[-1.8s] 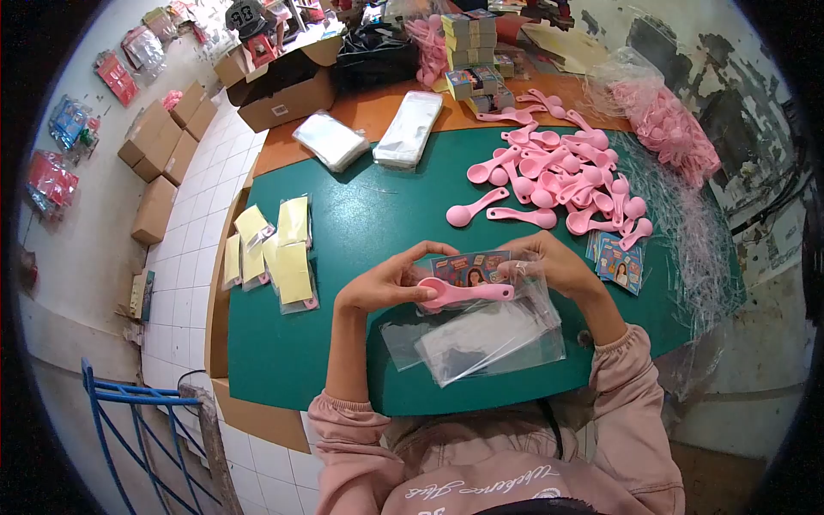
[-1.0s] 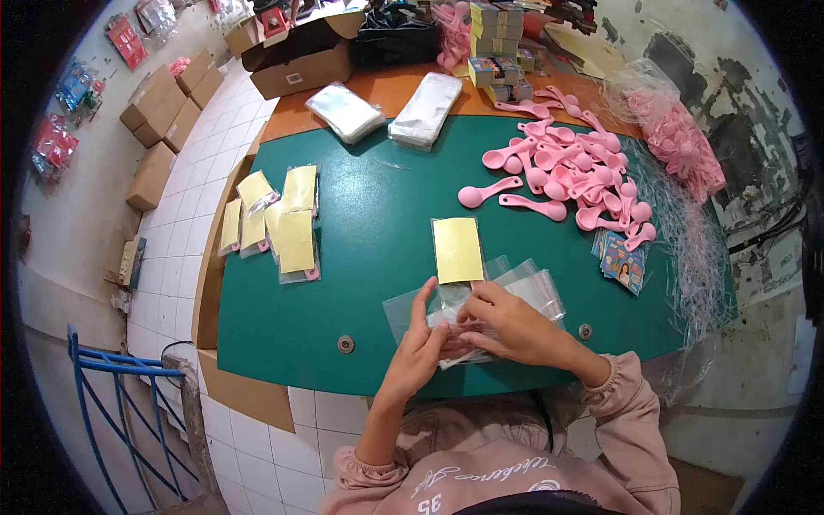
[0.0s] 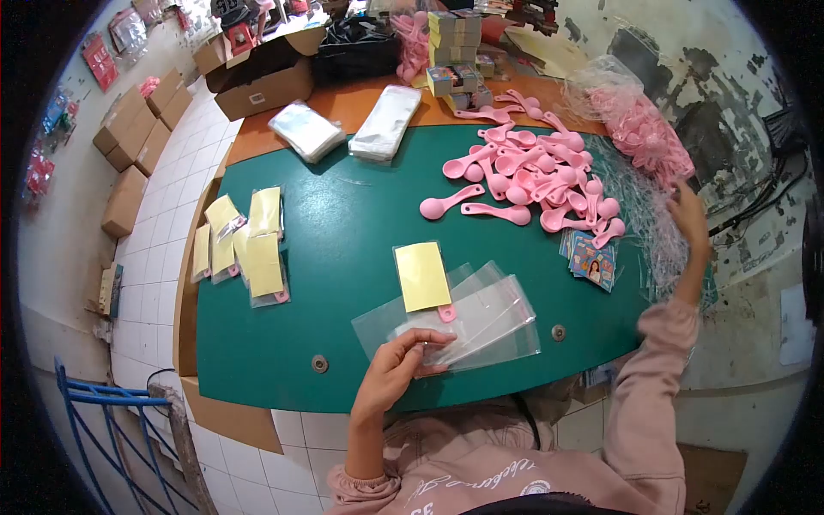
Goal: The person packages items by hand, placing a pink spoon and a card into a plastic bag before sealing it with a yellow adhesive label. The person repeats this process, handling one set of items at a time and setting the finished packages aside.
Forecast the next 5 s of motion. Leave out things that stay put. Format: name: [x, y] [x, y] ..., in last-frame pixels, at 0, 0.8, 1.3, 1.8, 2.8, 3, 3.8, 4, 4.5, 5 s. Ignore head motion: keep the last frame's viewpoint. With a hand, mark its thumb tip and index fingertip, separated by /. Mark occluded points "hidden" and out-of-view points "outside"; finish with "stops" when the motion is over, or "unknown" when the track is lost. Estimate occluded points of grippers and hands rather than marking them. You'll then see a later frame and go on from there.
pink plastic spoon: [445, 312] [449, 314] [452, 314] [435, 313] [313, 271] stops
yellow-backed picture card: [422, 276] [425, 284] [421, 281] [404, 278] [290, 245] stops
clear plastic bag: [425, 286] [428, 292] [423, 287] [407, 284] [293, 251] stops
pink plastic spoon: [500, 212] [500, 212] [500, 212] [500, 212] [485, 227] [486, 224] [413, 295] [407, 289] [401, 292] [409, 301]
yellow-backed picture card: [594, 263] [594, 263] [594, 263] [594, 263] [594, 263] [594, 263] [594, 263] [594, 263] [593, 264] [499, 240]
clear plastic bag: hidden hidden hidden hidden [417, 291] [419, 281] [424, 279] [424, 266] [423, 266] [428, 288]
left hand: [419, 345]/[443, 339] [434, 336]/[426, 330] [427, 326]/[415, 327] [406, 316]/[397, 292] [439, 253]/[432, 250] [437, 249]/[429, 239] [432, 237]/[449, 256] [422, 227]/[446, 244] [419, 233]/[439, 246] [440, 247]/[455, 262]
right hand: [671, 203]/[671, 185] [471, 324]/[469, 313] [461, 301]/[465, 299] [471, 286]/[460, 261] [511, 205]/[514, 198] [515, 202]/[522, 195] [469, 268]/[449, 245] [476, 266]/[460, 238] [612, 256]/[618, 253] [526, 222]/[522, 221]

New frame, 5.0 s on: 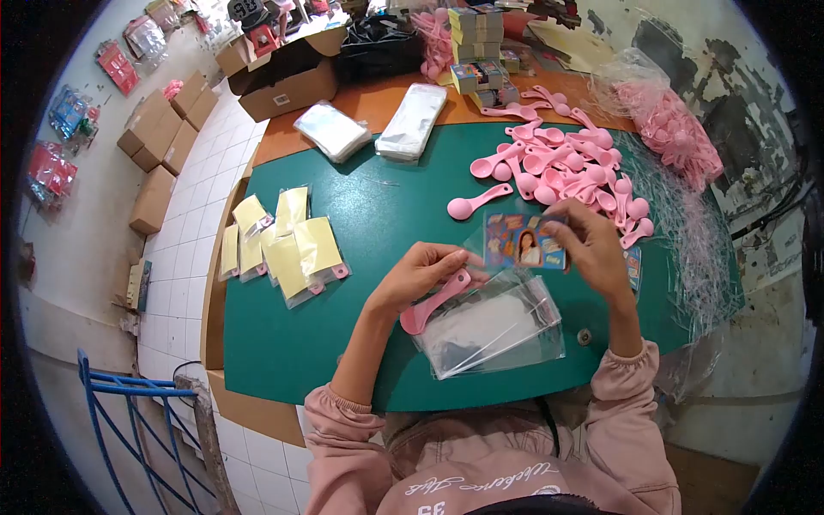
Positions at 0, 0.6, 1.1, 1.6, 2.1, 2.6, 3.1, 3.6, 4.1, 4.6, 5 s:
pink plastic spoon: [434, 303] [435, 306] [434, 309] [439, 315] [437, 316] [436, 316] [439, 319] [455, 304] [455, 311] hidden hidden
yellow-backed picture card: [525, 242] [523, 260] [520, 273] [503, 293] [498, 295] [486, 290] [457, 317] [474, 299] [468, 294] [478, 214] [453, 238]
clear plastic bag: [453, 290] [454, 291] [453, 293] [460, 304] [459, 306] [458, 303] [456, 315] [470, 299] [471, 298] [485, 223] [453, 250]
left hand: [466, 250]/[481, 264] [473, 258]/[484, 273] [476, 264]/[476, 283] [482, 280]/[486, 285] [478, 280]/[480, 286] [471, 272]/[473, 286] [474, 279]/[482, 247] [470, 287]/[467, 285] [473, 296]/[464, 284] [447, 258]/[429, 231] [440, 303]/[426, 265]
right hand: [553, 225]/[549, 223] [548, 243]/[544, 235] [538, 254]/[538, 247] [528, 232]/[510, 230] [604, 231]/[597, 224] [515, 272]/[505, 262] [488, 293]/[478, 283] [502, 277]/[493, 277] [500, 297]/[502, 293] [498, 250]/[504, 230] [466, 317]/[464, 298]

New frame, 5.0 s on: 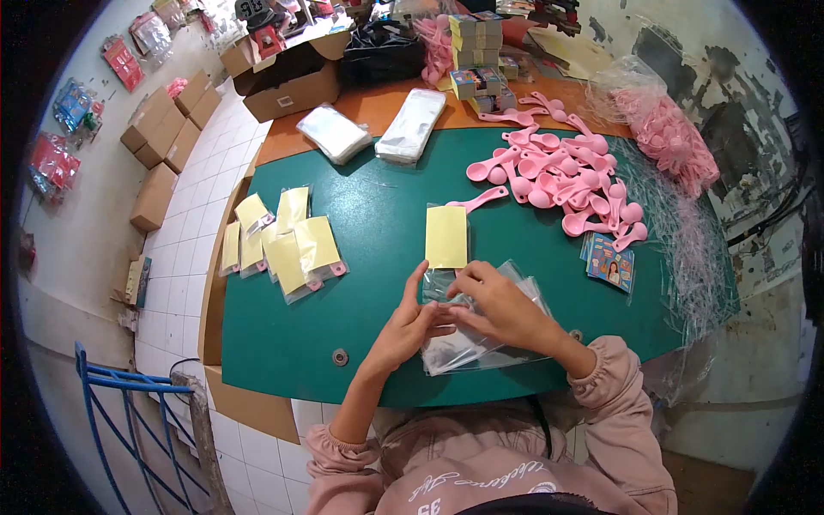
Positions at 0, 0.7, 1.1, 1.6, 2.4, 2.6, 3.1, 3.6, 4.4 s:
pink plastic spoon: hidden [464, 289] [461, 294] [475, 246] [470, 263] [466, 265] [465, 269] [464, 272] [347, 245]
yellow-backed picture card: [447, 237] [443, 258] [443, 255] [453, 221] [446, 227] [442, 229] [440, 233] [440, 235] [314, 223]
clear plastic bag: [447, 250] [444, 266] [444, 264] [454, 227] [447, 234] [444, 236] [442, 239] [442, 242] [319, 229]
left hand: [434, 301]/[421, 264] [436, 304]/[424, 258] [435, 304]/[453, 290] [425, 266]/[435, 247] [438, 265]/[432, 272] [434, 255]/[433, 259] [424, 252]/[425, 259] [422, 251]/[418, 258] [311, 226]/[300, 220]
right hand: [458, 314]/[457, 295] [447, 339]/[454, 327] [636, 199]/[632, 183] [483, 260]/[485, 249] [476, 256]/[481, 254] [472, 258]/[477, 257] [470, 262]/[474, 261] [471, 264]/[467, 250] [483, 222]/[488, 200]

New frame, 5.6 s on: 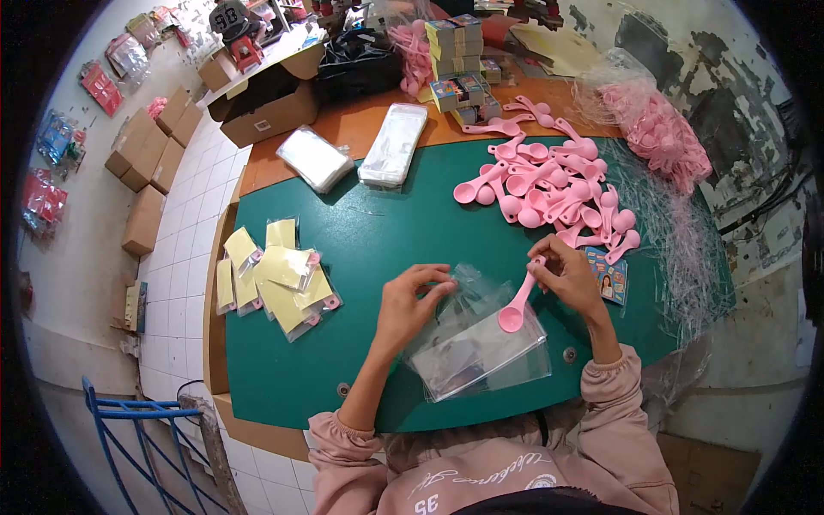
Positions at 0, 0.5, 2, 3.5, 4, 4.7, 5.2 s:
pink plastic spoon: [521, 296] [505, 279] [440, 345] [453, 347] [445, 362] [462, 333] [463, 324]
yellow-backed picture card: [609, 278] [609, 278] hidden [528, 310] [491, 338] [468, 320] [440, 291]
clear plastic bag: [451, 309] [444, 343] [457, 331] [460, 341] [463, 345] [478, 328] [442, 305]
left hand: [448, 283]/[446, 277] [474, 317]/[469, 315] [466, 290]/[486, 306] [480, 299]/[497, 310] [492, 329]/[500, 317] [439, 341]/[447, 302] [434, 357]/[424, 326]
right hand: [531, 266]/[533, 259] [529, 256]/[535, 248] [557, 289]/[553, 273] [564, 294]/[562, 286] [505, 328]/[509, 312] [500, 324]/[512, 319] [479, 366]/[465, 338]

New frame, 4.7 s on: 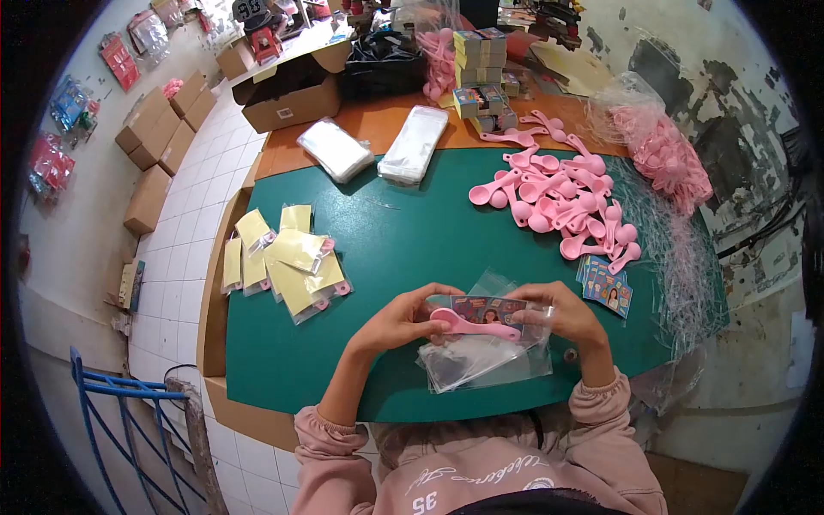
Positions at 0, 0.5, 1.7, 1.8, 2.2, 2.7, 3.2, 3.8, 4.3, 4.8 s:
pink plastic spoon: [471, 326] [472, 318] [466, 344] [466, 345] [471, 350] [472, 362] [483, 368] [480, 372] [426, 344] [356, 298]
yellow-backed picture card: [479, 312] [453, 283] [451, 305] [451, 305] [456, 311] [458, 321] [460, 331] [456, 332] [396, 304] [343, 264]
clear plastic bag: [489, 319] [456, 295] [451, 317] [451, 317] [456, 324] [458, 334] [462, 339] [458, 340] [399, 311] [344, 271]
left hand: [450, 330]/[460, 293] [444, 345]/[434, 317] [446, 363]/[455, 356] [447, 365]/[456, 358] [434, 377]/[442, 362] [454, 375]/[446, 364] [463, 378]/[454, 374] [450, 368]/[445, 356] [395, 349]/[383, 317] [488, 306]/[483, 275]
right hand: [511, 316]/[522, 313] [488, 357]/[477, 327] [679, 243]/[681, 228] [624, 270]/[633, 233] [482, 359]/[481, 349] [482, 378]/[486, 365] [489, 358]/[489, 357] [487, 353]/[485, 342] [536, 321]/[535, 305] [579, 242]/[573, 231]

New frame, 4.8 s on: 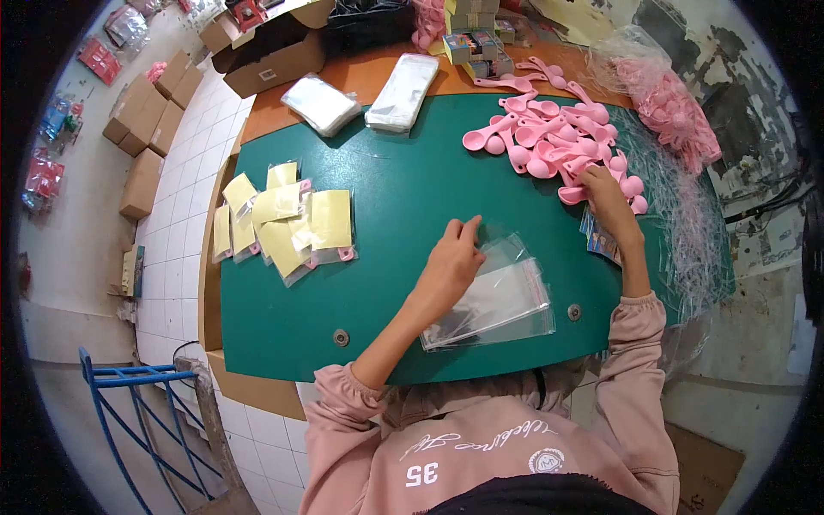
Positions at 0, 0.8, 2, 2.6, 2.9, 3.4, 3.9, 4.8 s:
pink plastic spoon: [578, 191] [517, 238] [506, 241] [490, 253] [477, 260] [425, 278] [446, 286] [463, 302]
clear plastic bag: [476, 251] [458, 280] [457, 275] [476, 263] [474, 262] [442, 236] [464, 266] [471, 297]
yellow-backed picture card: [603, 241] [603, 241] [603, 241] [603, 241] [603, 241] [617, 241] [583, 234] [477, 293]
left hand: [485, 257]/[479, 224] [476, 251]/[477, 242] [477, 246]/[483, 236] [479, 248]/[487, 264] [473, 241]/[491, 259] [429, 209]/[457, 223] [474, 239]/[486, 245] [495, 274]/[499, 238]
right hand: [583, 191]/[575, 179] [539, 245]/[535, 231] [529, 234]/[524, 227] [511, 234]/[521, 206] [511, 235]/[513, 224] [627, 244]/[633, 228] [606, 221]/[610, 213] [506, 283]/[499, 265]

